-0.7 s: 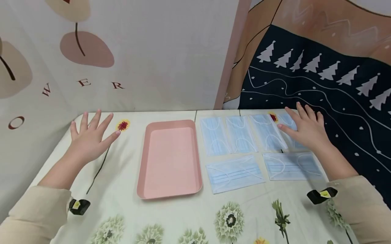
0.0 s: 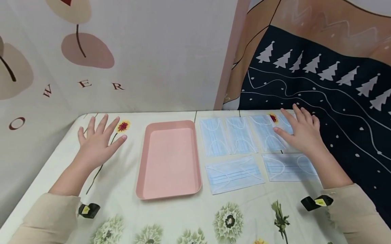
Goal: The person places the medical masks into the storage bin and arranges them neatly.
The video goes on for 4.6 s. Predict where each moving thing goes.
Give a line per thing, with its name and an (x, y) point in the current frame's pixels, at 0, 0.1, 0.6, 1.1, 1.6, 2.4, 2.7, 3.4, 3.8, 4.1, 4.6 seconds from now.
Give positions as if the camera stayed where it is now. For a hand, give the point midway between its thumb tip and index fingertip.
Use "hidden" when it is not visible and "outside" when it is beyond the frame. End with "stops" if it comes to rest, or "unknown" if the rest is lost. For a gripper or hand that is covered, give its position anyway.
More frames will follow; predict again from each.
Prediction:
light blue medical mask: (214, 137) (214, 137) (214, 137) (214, 137) (214, 137) (214, 137) (214, 137) (216, 139) (216, 140) (217, 137) (220, 130)
left hand: (115, 127) (117, 128) (128, 134) (138, 141) (140, 145) stops

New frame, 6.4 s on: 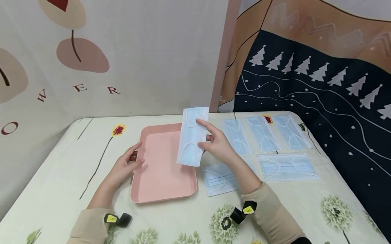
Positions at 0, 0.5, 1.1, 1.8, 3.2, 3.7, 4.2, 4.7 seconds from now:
light blue medical mask: (192, 136) (176, 144) (164, 153) (160, 158) stops
right hand: (192, 132) (173, 139) (161, 148) (159, 152) (161, 156) (159, 153) (172, 150) (194, 153)

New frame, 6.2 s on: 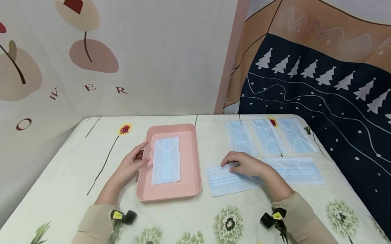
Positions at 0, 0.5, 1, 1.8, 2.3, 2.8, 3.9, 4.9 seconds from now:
light blue medical mask: (235, 178) (235, 178) (233, 178) (230, 164) (222, 149) (209, 140) (182, 145) (168, 149)
right hand: (220, 170) (221, 168) (223, 163) (227, 152) (222, 141) (210, 136) (181, 140) (166, 142)

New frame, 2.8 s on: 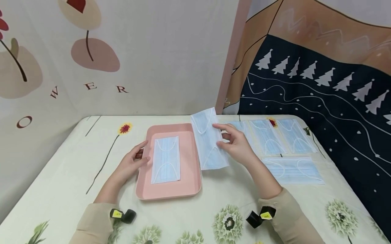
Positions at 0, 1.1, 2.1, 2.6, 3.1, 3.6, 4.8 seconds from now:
light blue medical mask: (210, 139) (182, 144) (168, 149) (166, 152) (166, 156) stops
right hand: (210, 135) (181, 139) (167, 141) (164, 146) (164, 149) (167, 152) (170, 153)

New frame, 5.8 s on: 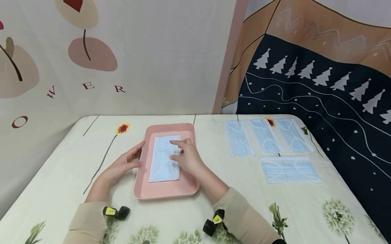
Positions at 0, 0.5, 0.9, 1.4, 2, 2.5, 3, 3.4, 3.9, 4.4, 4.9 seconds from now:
light blue medical mask: (239, 138) (239, 138) (239, 138) (239, 138) (239, 138) (239, 138) (239, 138) (239, 139) (239, 137) (235, 129) (228, 125)
right hand: (165, 149) (178, 142) (197, 136) (220, 126) (237, 129) (239, 134) (240, 137) (240, 138) (240, 135) (238, 129) (231, 126)

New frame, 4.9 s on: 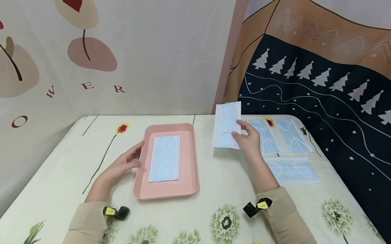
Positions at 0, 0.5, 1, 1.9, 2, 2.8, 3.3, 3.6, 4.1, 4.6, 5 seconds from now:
light blue medical mask: (227, 125) (219, 125) (208, 126) (180, 134) (177, 136) (165, 150) (163, 153) (162, 155) (162, 157) stops
right hand: (230, 126) (222, 126) (211, 128) (181, 137) (179, 139) (165, 148) (163, 151) (163, 153) (163, 155) (165, 159) (165, 159)

